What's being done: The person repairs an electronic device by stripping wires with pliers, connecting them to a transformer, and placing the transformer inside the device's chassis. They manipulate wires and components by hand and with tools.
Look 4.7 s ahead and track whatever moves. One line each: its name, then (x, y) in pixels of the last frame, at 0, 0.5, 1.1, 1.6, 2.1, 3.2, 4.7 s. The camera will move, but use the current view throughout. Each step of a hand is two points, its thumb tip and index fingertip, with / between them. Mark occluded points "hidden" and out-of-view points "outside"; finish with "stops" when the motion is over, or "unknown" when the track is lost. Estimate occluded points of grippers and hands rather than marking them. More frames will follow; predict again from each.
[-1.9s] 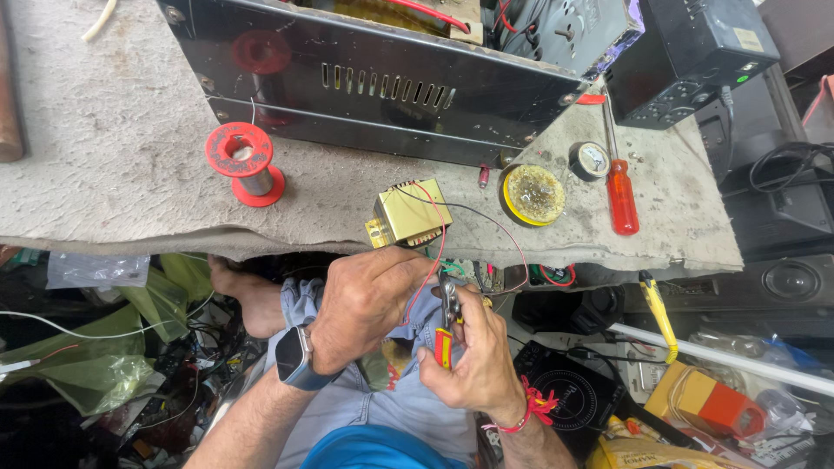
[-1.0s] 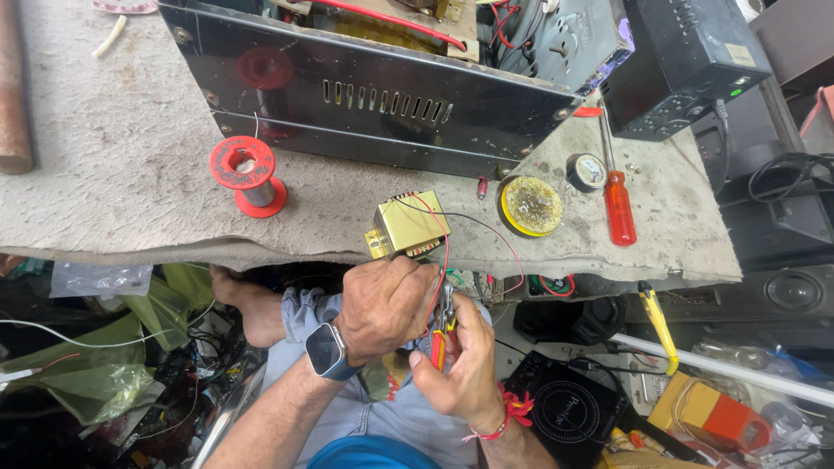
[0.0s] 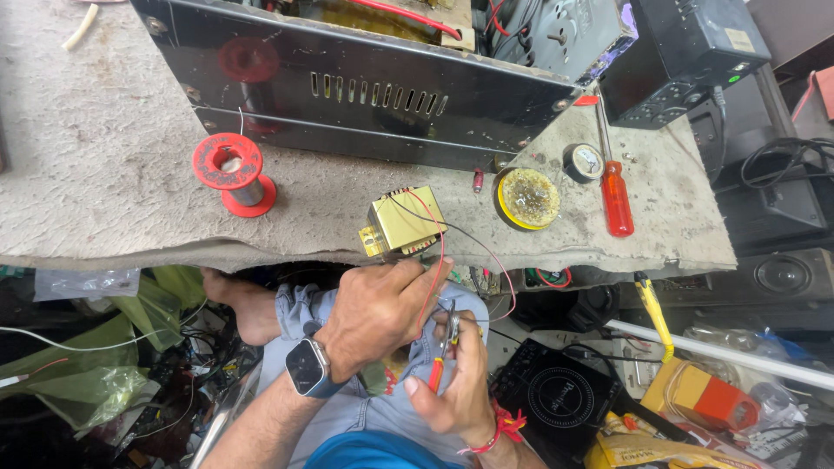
red and yellow pliers: (444, 352) (446, 327) (447, 323) (453, 324) (556, 357) (641, 199) (664, 231)
red solder wire spool: (236, 175) (236, 175) (236, 175) (236, 175) (236, 175) (236, 175) (40, 101)
left hand: (436, 290)/(447, 260) (434, 293)/(440, 271) (431, 295)/(443, 269) (443, 290)/(435, 277) (431, 329)/(450, 308) (328, 330)/(319, 299) (48, 82)/outside
right hand: (411, 382)/(441, 317) (417, 349)/(450, 294) (423, 339)/(446, 293) (429, 348)/(443, 297) (515, 363)/(567, 321) (645, 188)/(687, 175) (525, 231)/(578, 156)

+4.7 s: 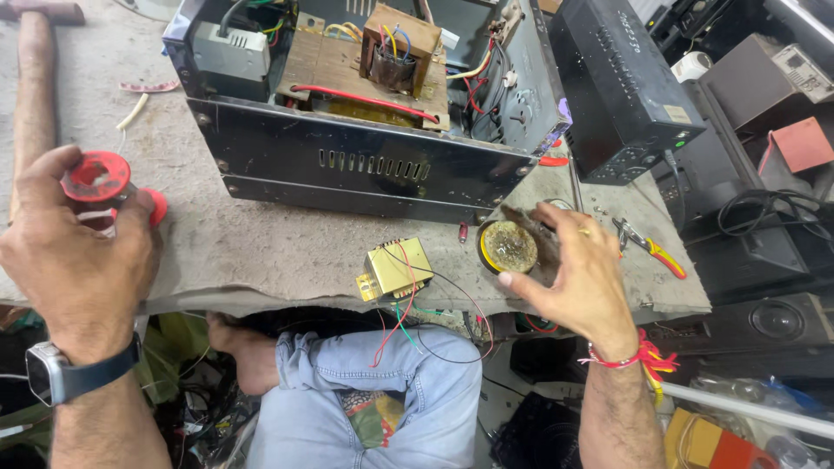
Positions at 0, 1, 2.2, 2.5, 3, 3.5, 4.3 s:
round yellow flux tin: (508, 248) (651, 223) (627, 223) stops
small brown transformer: (399, 50) (399, 50) (220, 275) outside outside outside outside
open black metal chassis: (367, 104) (367, 104) (367, 104) (367, 104) (367, 104) (367, 104) (386, 93)
left hand: (118, 176)/(79, 163) (187, 201)/(123, 178) (240, 330)/outside outside outside outside outside
right hand: (507, 275)/(547, 208) (626, 196)/(648, 180) (555, 220)/(578, 202) (536, 218)/(554, 209) (526, 229)/(547, 220) (522, 229)/(542, 218) (596, 47)/(602, 14)

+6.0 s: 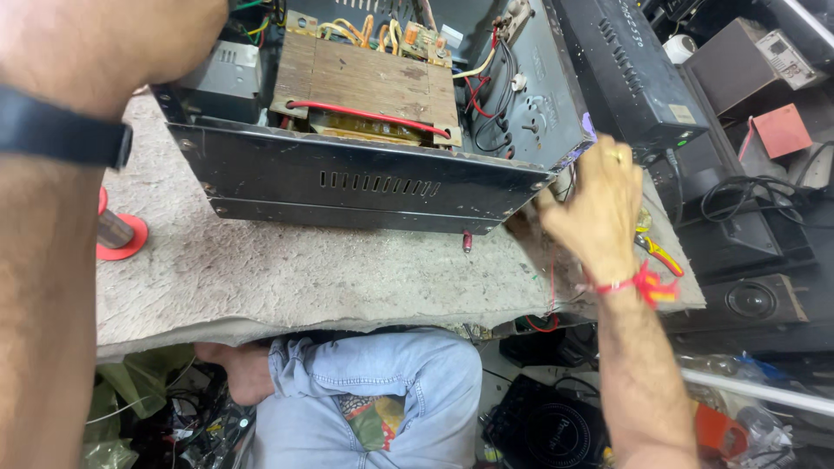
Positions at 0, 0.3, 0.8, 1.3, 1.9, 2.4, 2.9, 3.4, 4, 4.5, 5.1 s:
small yellow transformer with wires: (563, 185) (560, 176) (554, 163) (554, 163) hidden hidden hidden hidden hidden hidden hidden
open black metal chassis: hidden (367, 107) (348, 107) (375, 126) (418, 155) (409, 153) (418, 156) (383, 143) (379, 147) (379, 148) (387, 140)
small red capacitor: (467, 241) (485, 238) (620, 202) hidden hidden hidden hidden hidden hidden hidden hidden
green circuit board with heatsink: (425, 43) (425, 43) (425, 43) (425, 43) (425, 43) (425, 43) (425, 43) (459, 80) (448, 86) (443, 85) (448, 81)
right hand: (544, 193)/(562, 161) (468, 239)/(492, 243) (633, 227)/(645, 234) (586, 40)/outside (592, 192)/(666, 92) (590, 198)/(662, 102) (599, 206)/(644, 112) (604, 209)/(619, 122) (610, 214)/(618, 123) (618, 216)/(610, 126) (619, 219)/(615, 124)

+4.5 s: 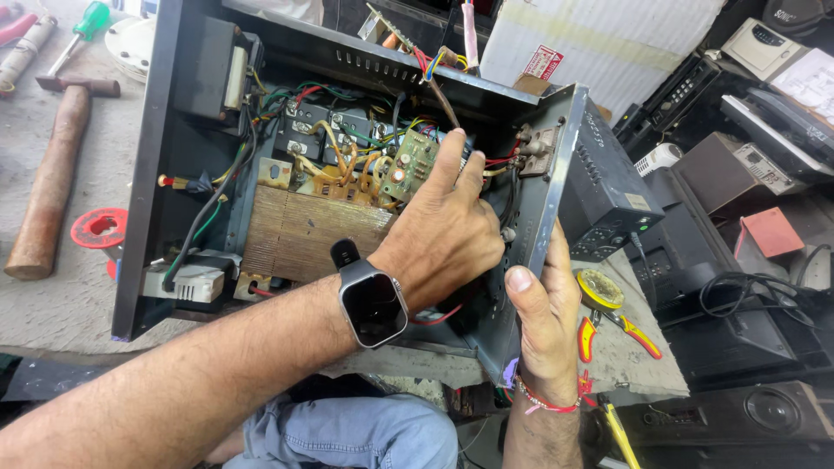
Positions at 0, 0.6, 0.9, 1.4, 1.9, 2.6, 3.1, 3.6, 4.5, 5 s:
open black metal chassis: (341, 208) (349, 200) (340, 197) (333, 193) (319, 202) (306, 199) (317, 205) (333, 197) (344, 201) (343, 199)
green circuit board with heatsink: (412, 165) (421, 161) (406, 163) hidden hidden hidden hidden hidden (406, 141) hidden
left hand: (478, 233)/(462, 211) (468, 223)/(457, 208) (465, 229)/(452, 214) (458, 185)/(464, 176) (470, 165)/(477, 165) (491, 153)/(501, 153) (480, 169)/(489, 161) (482, 166)/(498, 152) (483, 160)/(485, 152) (453, 168)/(456, 157)
right hand: (517, 272)/(526, 202) (514, 273)/(527, 200) (509, 271)/(520, 205) (509, 266)/(513, 211) (498, 265)/(499, 220) (493, 261)/(495, 210) (494, 262)/(502, 211) (505, 264)/(515, 214) (508, 270)/(526, 210) (507, 270)/(527, 209)

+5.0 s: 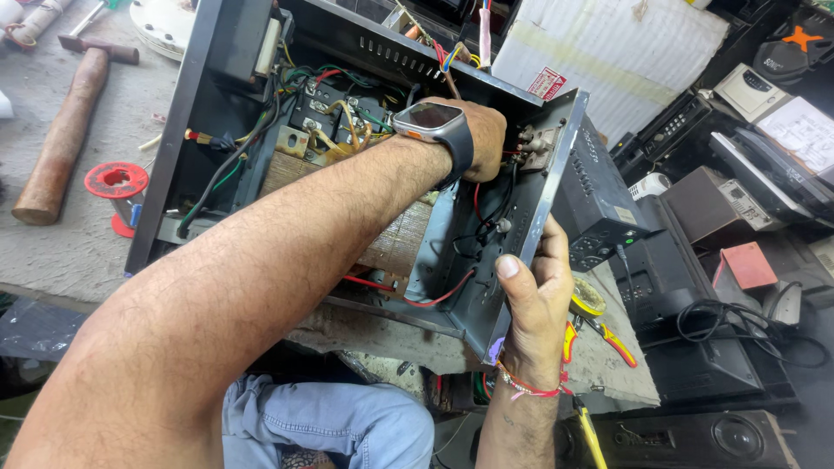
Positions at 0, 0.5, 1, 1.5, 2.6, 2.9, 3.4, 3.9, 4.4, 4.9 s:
open black metal chassis: (358, 176) (356, 181) (356, 179) (356, 174) (354, 178) (348, 171) (348, 171) (358, 171) (381, 181) (367, 158)
left hand: (461, 165)/(465, 156) (494, 148)/(492, 142) (490, 115)/(499, 100) (511, 177)/(494, 180) (538, 148)/(550, 135) (468, 123)/(536, 110) (467, 93)/(513, 73) (493, 116)/(480, 113) (477, 128)/(495, 126) (489, 200)/(443, 162)
right hand: (505, 259)/(528, 209) (504, 260)/(525, 210) (504, 260)/(523, 212) (502, 260)/(525, 209) (501, 270)/(536, 207) (501, 251)/(605, 181) (519, 123)/(523, 106) (572, 86)/(553, 82) (576, 99)/(566, 80) (574, 88)/(560, 72)

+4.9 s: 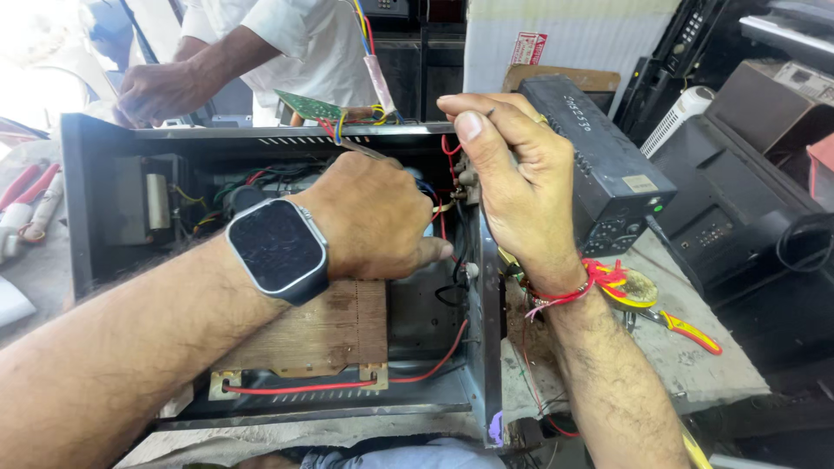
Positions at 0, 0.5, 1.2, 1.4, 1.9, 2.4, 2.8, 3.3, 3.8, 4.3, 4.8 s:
open black metal chassis: (287, 280) (294, 278) (291, 296) (291, 284) (288, 292) (290, 297) (299, 293) (297, 305) (290, 289) (288, 292) (288, 296)
left hand: (443, 256)/(384, 232) (390, 261)/(391, 231) (439, 211)/(425, 206) (434, 212)/(425, 206) (420, 208)/(424, 196) (446, 207)/(438, 198) (457, 218)/(442, 202) (455, 212)/(419, 196) (407, 255)/(401, 229) (408, 269)/(405, 228) (418, 246)/(403, 222)
right hand: (463, 119)/(447, 103) (449, 119)/(436, 112) (438, 127)/(433, 116) (444, 128)/(436, 117) (441, 128)/(432, 111) (450, 128)/(437, 108) (475, 125)/(447, 107) (502, 146)/(469, 124) (470, 150)/(457, 136) (476, 153)/(466, 125) (483, 162)/(468, 124)

